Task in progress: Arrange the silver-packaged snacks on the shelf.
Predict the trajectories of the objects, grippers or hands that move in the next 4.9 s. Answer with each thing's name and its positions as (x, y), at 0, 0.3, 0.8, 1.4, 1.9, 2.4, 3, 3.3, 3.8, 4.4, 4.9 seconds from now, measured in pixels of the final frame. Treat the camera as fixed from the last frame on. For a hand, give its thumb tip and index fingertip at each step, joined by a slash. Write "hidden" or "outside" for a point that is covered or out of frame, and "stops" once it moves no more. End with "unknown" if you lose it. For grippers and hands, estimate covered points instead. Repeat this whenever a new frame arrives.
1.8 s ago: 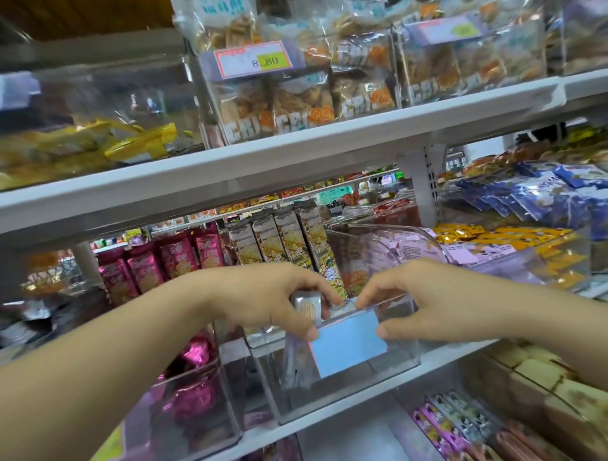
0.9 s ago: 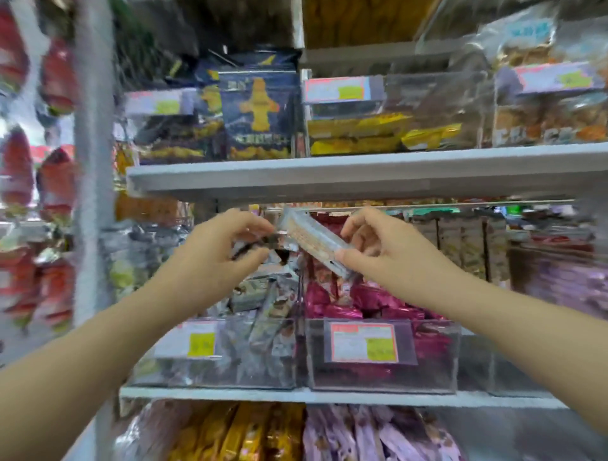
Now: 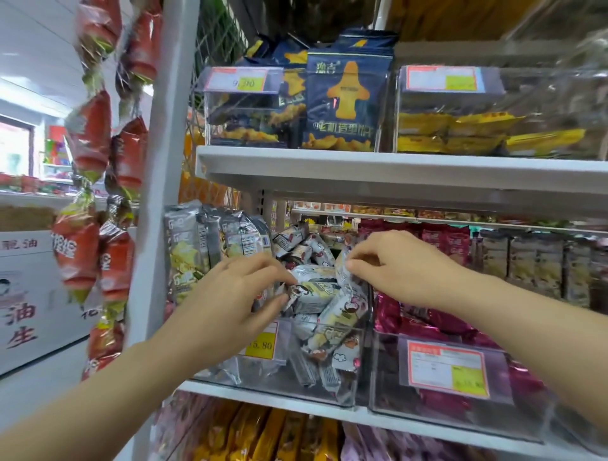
long silver and yellow snack packet: (185, 261) (189, 286) (181, 269) (187, 268) (191, 264) (192, 264) (193, 237) (174, 181) (131, 1) hidden hidden
bunch of long silver snack packets: (237, 247) (237, 247) (233, 271) (235, 269) (236, 264) (230, 259) (231, 241) (227, 209) hidden hidden hidden
left hand: (289, 291)/(299, 281) (203, 248)/(202, 205) (201, 221)/(214, 179) (201, 248)/(217, 209) (231, 248)/(228, 174) (209, 256)/(220, 206) (219, 213)/(221, 170) (210, 144)/(196, 83) (252, 46)/outside unknown
right hand: (341, 256)/(337, 265) (257, 242)/(259, 210) (202, 254)/(206, 199) (220, 259)/(208, 206) (215, 250)/(217, 199) (233, 252)/(233, 189) (228, 224)/(247, 191) (237, 177)/(255, 144) (236, 61)/outside unknown

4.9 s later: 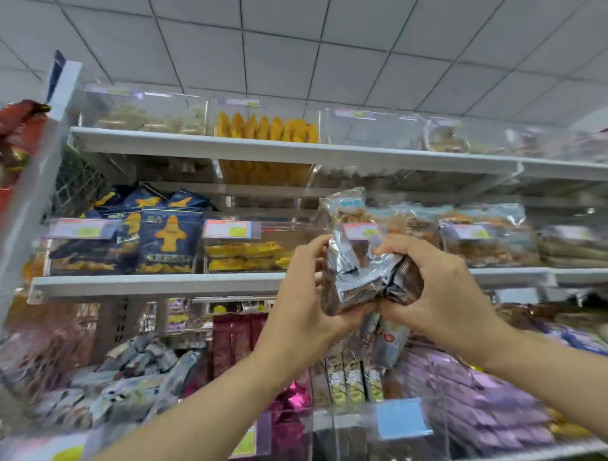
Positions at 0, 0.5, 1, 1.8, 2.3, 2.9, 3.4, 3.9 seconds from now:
long silver and yellow snack packet: (347, 290) (377, 361) (400, 374) hidden hidden hidden hidden hidden
bunch of long silver snack packets: (391, 304) (407, 356) (430, 365) (246, 436) stops
long silver and yellow snack packet: hidden hidden hidden outside outside (12, 336) (261, 307) (360, 369)
left hand: (377, 306)/(351, 237) (395, 378)/(384, 315) (404, 394)/(393, 333) (94, 396)/(110, 385) outside outside (180, 388)/(197, 362) (274, 409)/(283, 387)
right hand: (373, 304)/(371, 250) (391, 370)/(387, 335) (418, 370)/(410, 321) (131, 384)/(129, 381) outside (12, 330)/(19, 278) (258, 321)/(260, 280) (359, 378)/(358, 344)

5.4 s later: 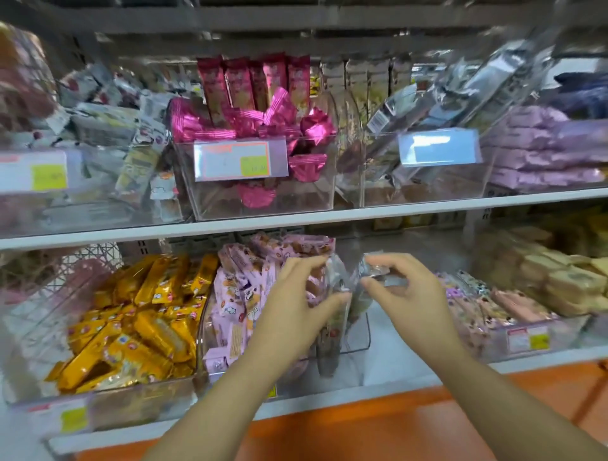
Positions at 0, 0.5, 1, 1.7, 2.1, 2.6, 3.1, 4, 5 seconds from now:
long silver and yellow snack packet: (333, 318) (389, 211) outside (368, 119) (400, 127) outside hidden (364, 57) hidden
long silver and yellow snack packet: (363, 290) (435, 213) outside (467, 182) (528, 169) (585, 97) hidden (382, 56) (345, 94)
left hand: (350, 294)/(337, 257) (421, 184)/(403, 111) unknown
right hand: (363, 278)/(363, 258) (428, 202)/(426, 167) unknown

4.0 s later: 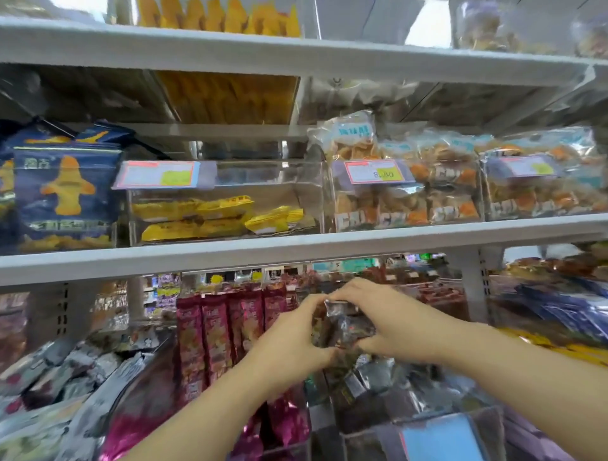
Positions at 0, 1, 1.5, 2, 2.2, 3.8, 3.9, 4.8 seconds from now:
long silver and yellow snack packet: (366, 378) (366, 378) (366, 378) (347, 357) (348, 353) stops
long silver and yellow snack packet: (350, 328) (319, 335) (318, 339) (316, 337) (318, 341) (324, 363) (323, 364) (323, 371)
long silver and yellow snack packet: hidden (392, 354) (392, 354) (392, 354) (392, 354) hidden (369, 346) (349, 351)
left hand: (347, 349)/(342, 293) (333, 307)/(307, 280) (319, 306)/(309, 283) (317, 306)/(297, 263) (317, 311)/(297, 271) (321, 319)/(340, 301) (320, 320)/(338, 297) (316, 324)/(326, 291)
right hand: (346, 341)/(317, 292) (316, 309)/(310, 302) (337, 330)/(321, 312) (348, 329)/(347, 331) (351, 316)/(342, 307) unknown

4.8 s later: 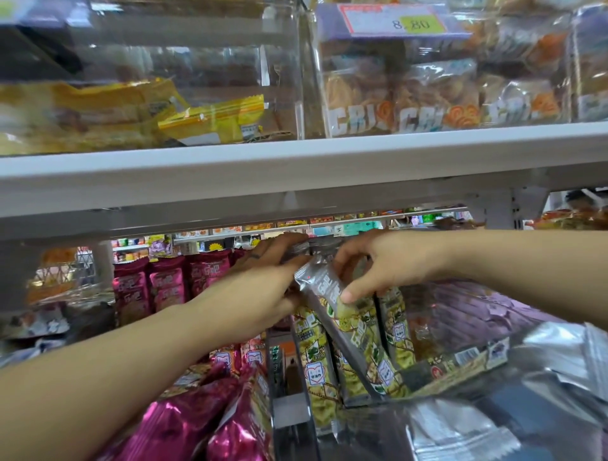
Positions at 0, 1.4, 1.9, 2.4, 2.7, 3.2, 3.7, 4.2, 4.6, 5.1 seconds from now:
bunch of long silver snack packets: (523, 399) (523, 399) (523, 399) (523, 399) (523, 399) (523, 399) (523, 399) (498, 383) (401, 348) (389, 355)
long silver and yellow snack packet: (350, 333) (356, 338) (354, 337) (350, 334) (347, 338) (351, 336) (364, 358) stops
long silver and yellow snack packet: (461, 366) (455, 363) (441, 328) (397, 321) (391, 323) (378, 324) (440, 353) (440, 353) hidden hidden
long silver and yellow snack packet: hidden hidden hidden hidden hidden hidden outside (583, 393) (465, 338) (465, 334)
left hand: (304, 293)/(318, 248) (348, 299)/(372, 278) (340, 298)/(365, 273) (332, 294)/(357, 274) (327, 287)/(352, 266) (326, 286)/(353, 266) (500, 361)/(481, 327) (469, 362)/(482, 333) (372, 270)/(368, 224) (368, 261)/(367, 246)
right hand: (335, 297)/(327, 274) (470, 336)/(453, 343) (441, 299)/(445, 298) (360, 256)/(367, 265) (352, 275)/(353, 256) (362, 275)/(359, 238) (588, 349)/(462, 329) (508, 370)/(490, 327) (398, 261)/(402, 247) (418, 294)/(404, 236)

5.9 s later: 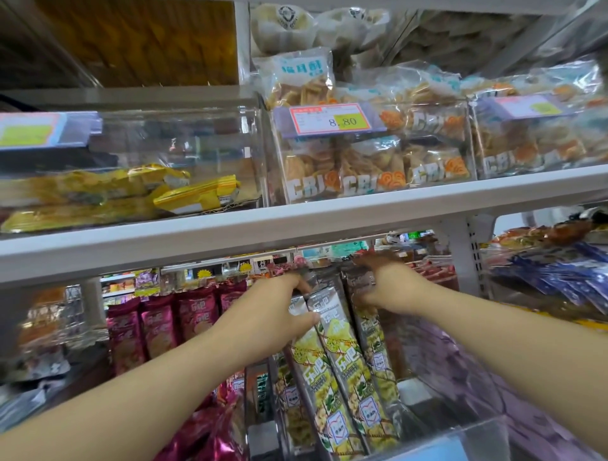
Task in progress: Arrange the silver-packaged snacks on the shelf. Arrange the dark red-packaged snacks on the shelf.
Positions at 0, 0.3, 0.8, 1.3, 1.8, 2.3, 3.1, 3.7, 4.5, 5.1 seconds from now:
bunch of long silver snack packets: (342, 375) (351, 372) (375, 343) (370, 354) (372, 358) (350, 384) stops
long silver and yellow snack packet: (373, 342) (382, 353) hidden hidden hidden hidden hidden hidden hidden hidden
long dark red snack packet: hidden hidden hidden hidden hidden outside (194, 401) (215, 343) (218, 358) (216, 367)
long dark red snack packet: hidden hidden hidden hidden hidden outside outside (169, 390) (187, 373) (176, 375)
left hand: (324, 310)/(313, 287) (339, 302)/(329, 277) (377, 287)/(371, 262) (352, 314)/(353, 256) (352, 324)/(350, 262) (237, 378)/(256, 336) outside/(187, 380) (182, 401)/(186, 360) (189, 328)/(185, 315) outside/(173, 418)
right hand: (353, 297)/(351, 254) (357, 308)/(338, 272) (378, 297)/(375, 261) (365, 297)/(356, 256) (358, 311)/(343, 276) (242, 439)/(240, 422) (211, 356)/(175, 375) (183, 313)/(194, 281) (206, 311)/(200, 265) (208, 320)/(183, 281)

